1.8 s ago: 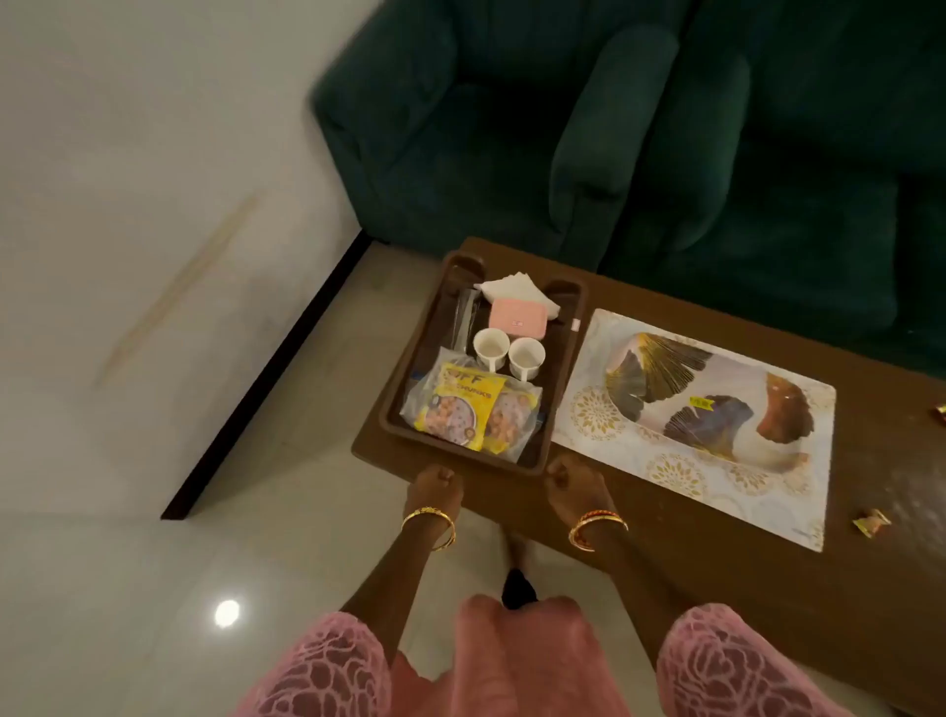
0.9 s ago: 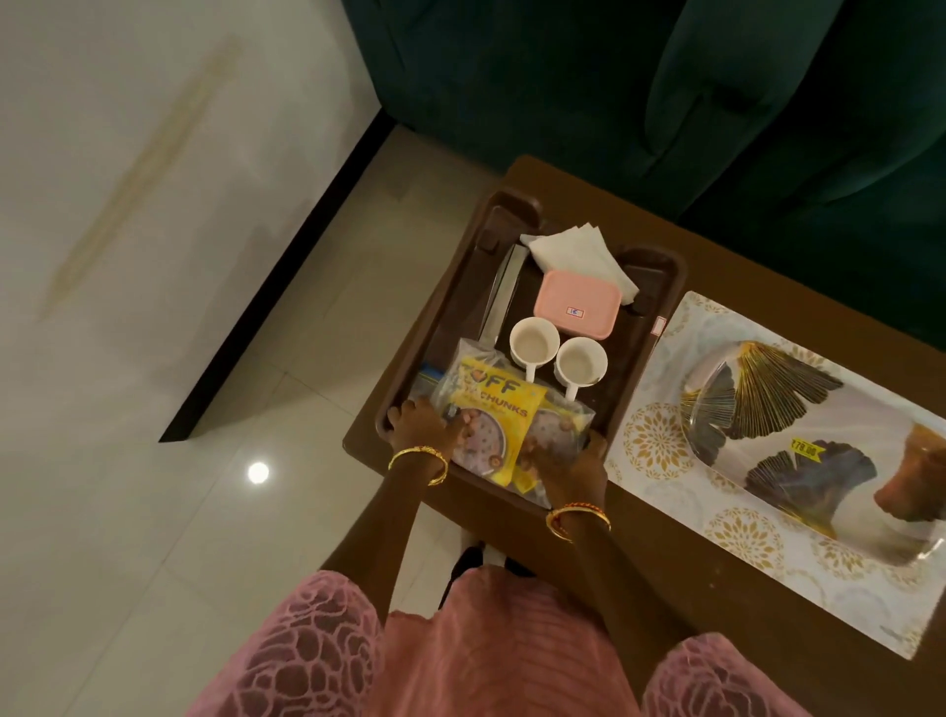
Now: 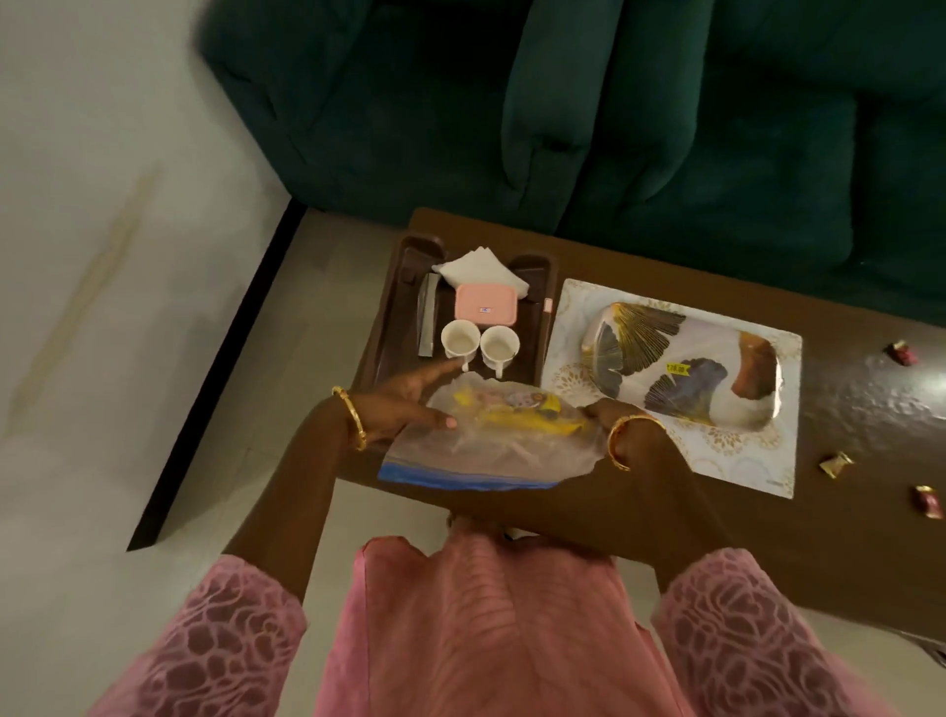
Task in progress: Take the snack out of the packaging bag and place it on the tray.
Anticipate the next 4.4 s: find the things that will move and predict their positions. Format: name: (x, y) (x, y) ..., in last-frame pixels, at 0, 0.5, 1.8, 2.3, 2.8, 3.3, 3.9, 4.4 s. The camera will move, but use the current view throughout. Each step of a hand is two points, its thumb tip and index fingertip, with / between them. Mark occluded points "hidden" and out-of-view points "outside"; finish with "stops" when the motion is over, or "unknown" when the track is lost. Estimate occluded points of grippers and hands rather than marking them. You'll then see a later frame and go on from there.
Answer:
clear zip bag with blue seal: (495, 435) (624, 411) (773, 477) (749, 453) (718, 456) (710, 455) (670, 443) (679, 410)
yellow soya chunks packet: (506, 404) hidden hidden (745, 453) (713, 427) (671, 429) (793, 422) (826, 363)
yellow soya chunks packet: (529, 423) hidden hidden (723, 475) (702, 490) (688, 459) (668, 438) (678, 413)
left hand: (460, 429)/(477, 365) (591, 363)/(594, 365) (728, 430)/(732, 432) (675, 410)/(643, 413) (664, 415)/(651, 425) (643, 424)/(646, 451) (620, 401)/(597, 401) (635, 371)/(608, 380)
right hand: (580, 407)/(580, 417) (682, 410)/(677, 411) (760, 453)/(750, 437) (820, 430)/(818, 419) (705, 445)/(701, 429) (655, 447)/(655, 428) (794, 429)/(796, 412) (819, 381)/(825, 366)

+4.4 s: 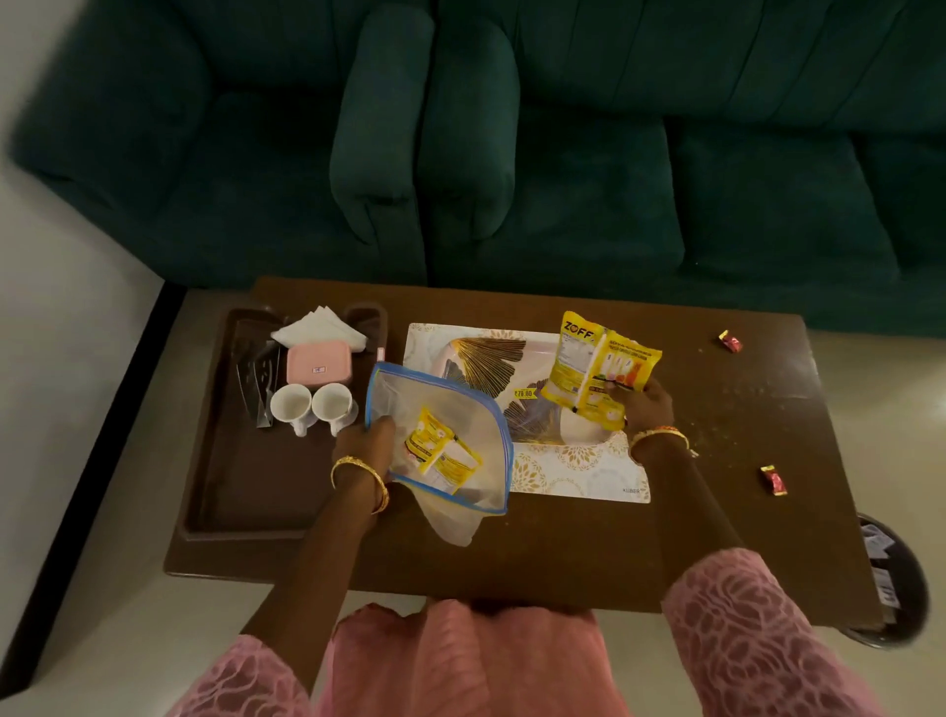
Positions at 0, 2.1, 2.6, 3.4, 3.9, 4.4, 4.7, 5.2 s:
clear zip bag with blue seal: (440, 446) (461, 428) (463, 431) (474, 434) (486, 463) (468, 468) (468, 471) (441, 474)
yellow soya chunks packet: (599, 371) hidden hidden (530, 351) stops
yellow soya chunks packet: (442, 449) (466, 435) (465, 434) (469, 435) (457, 472) (455, 456) (495, 423) (549, 412)
left hand: (399, 414)/(394, 425) (423, 417)/(423, 421) (421, 417)/(423, 423) (429, 420)/(424, 433) (429, 460)/(435, 485) (425, 457)/(417, 473) (421, 451)/(406, 462) (410, 459)/(392, 470)

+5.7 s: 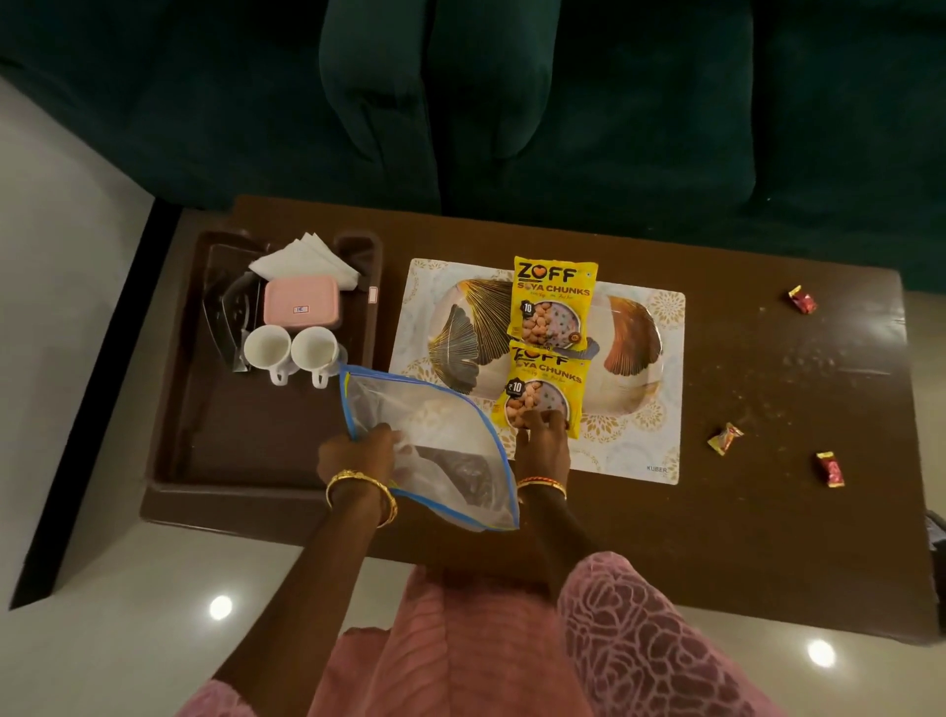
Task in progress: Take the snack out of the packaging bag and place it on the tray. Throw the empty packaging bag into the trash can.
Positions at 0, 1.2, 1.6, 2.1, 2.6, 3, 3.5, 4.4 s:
clear zip bag with blue seal: (433, 448) (516, 423) (502, 440) (490, 437) (492, 452) (508, 453) (548, 467) (853, 657)
left hand: (392, 429)/(379, 437) (432, 370)/(430, 371) (447, 361)/(449, 391) (412, 364)/(415, 385) (413, 398)/(402, 381) (448, 464)/(438, 380) (483, 416)/(471, 383) (826, 648)/(808, 623)
right hand: (526, 434)/(528, 417) (618, 394)/(601, 401) (600, 410)/(592, 418) (611, 421)/(599, 424) (621, 427)/(634, 419) (574, 475)/(603, 422) (640, 464)/(653, 465) (913, 709)/(899, 674)

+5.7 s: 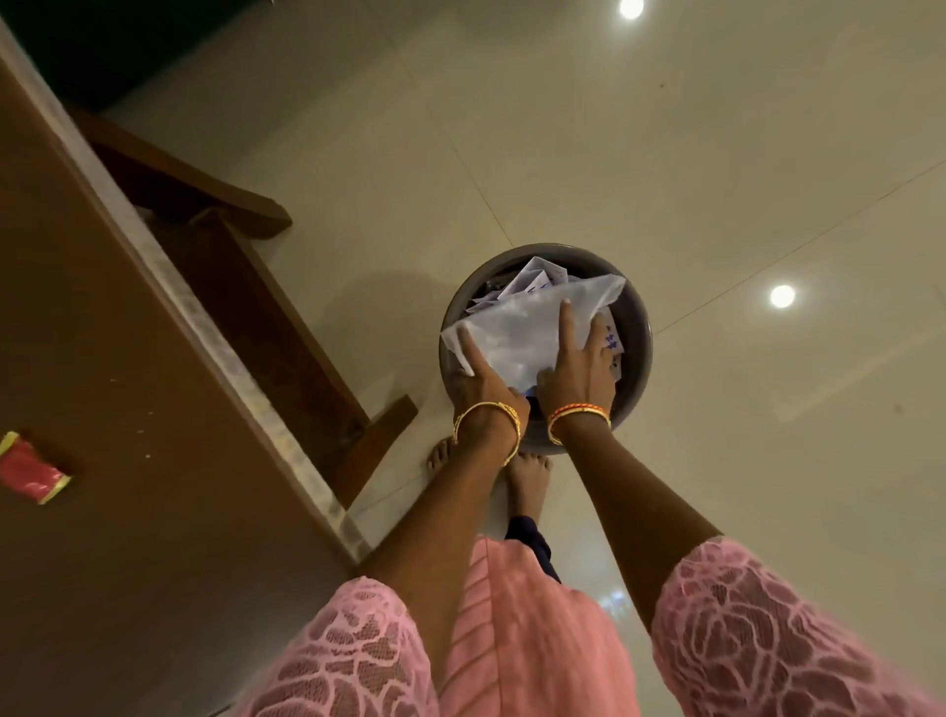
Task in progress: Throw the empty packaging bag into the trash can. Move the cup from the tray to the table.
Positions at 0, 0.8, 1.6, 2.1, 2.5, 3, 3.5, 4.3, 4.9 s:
clear zip bag with blue seal: (529, 333) (535, 342) (513, 397) (513, 397) (513, 397) hidden hidden hidden hidden
left hand: (517, 393)/(465, 329) (515, 392)/(507, 373) outside outside outside outside outside outside outside
right hand: (538, 362)/(571, 304) (554, 368)/(566, 350) outside outside outside outside outside outside outside

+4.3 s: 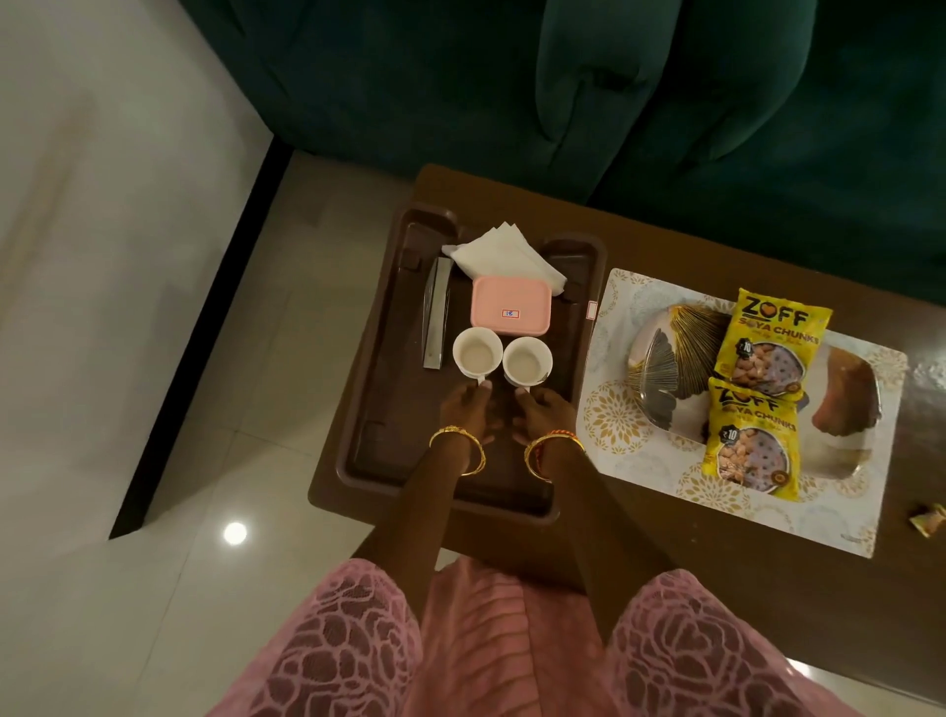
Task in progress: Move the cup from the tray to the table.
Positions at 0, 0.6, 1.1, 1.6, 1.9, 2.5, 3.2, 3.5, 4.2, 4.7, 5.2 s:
small white cup: (477, 353) (480, 382) (500, 386) (651, 408) (704, 411) (684, 383) (687, 384) (682, 390) (696, 392) (688, 392) (688, 396)
small white cup: (526, 362) (529, 381) (558, 388) (740, 433) (834, 448) (829, 426) (831, 431) (830, 443) (840, 443) (836, 444) (833, 445)
left hand: (490, 384)/(489, 388) (481, 409)/(490, 416) (493, 414)/(502, 419) (633, 434)/(637, 445) (683, 436)/(685, 443) (668, 405)/(664, 412) (678, 405)/(664, 414) (670, 413)/(660, 422) (688, 429)/(664, 418) (681, 420)/(661, 421) (680, 423)/(660, 423)
right hand: (517, 388)/(518, 393) (524, 410)/(521, 412) (563, 422)/(558, 419) (777, 486)/(765, 468) (866, 491)/(846, 481) (854, 460)/(847, 455) (858, 465)/(851, 461) (856, 478)/(849, 472) (858, 481)/(872, 473) (824, 461)/(880, 449) (825, 456)/(876, 441)

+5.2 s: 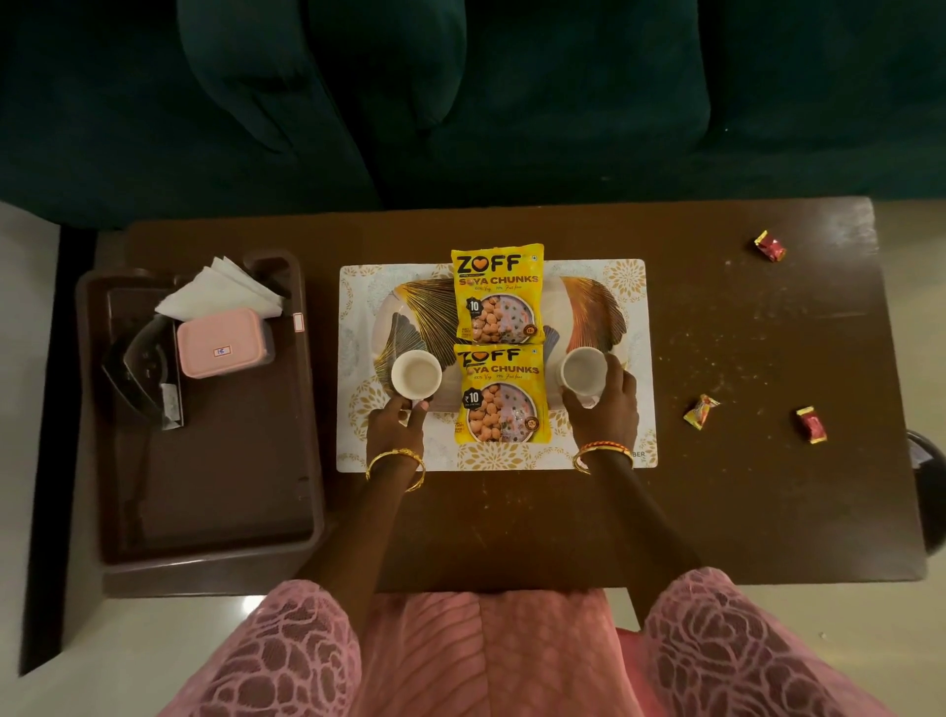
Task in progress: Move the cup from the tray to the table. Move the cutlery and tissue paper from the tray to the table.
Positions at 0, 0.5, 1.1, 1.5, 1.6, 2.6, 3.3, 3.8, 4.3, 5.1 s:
steel napkin holder: (146, 373) (146, 373) (146, 373) (146, 373) (146, 373) (143, 359) (163, 379) (163, 379) (172, 398) (161, 392)
white folded tissue papers: (219, 291) (219, 291) (219, 291) (219, 291) (219, 291) (219, 291) (198, 297) (202, 310) (64, 292) (103, 368)
left hand: (423, 402)/(416, 407) (422, 424)/(399, 407) (325, 456)/(325, 448) (138, 501)/(147, 496) (109, 501)/(118, 495) (104, 379)/(125, 377) (134, 360)/(134, 366) (134, 370)/(135, 382) (143, 393)/(157, 408) (144, 409)/(133, 381)
right hand: (562, 389)/(607, 358) (563, 392)/(595, 368) (407, 413)/(424, 437) (218, 445)/(239, 450) (188, 450)/(209, 457) (127, 367)/(150, 365) (204, 309)/(221, 260) (215, 312)/(232, 284) (66, 280)/(100, 247) (124, 387)/(143, 366)

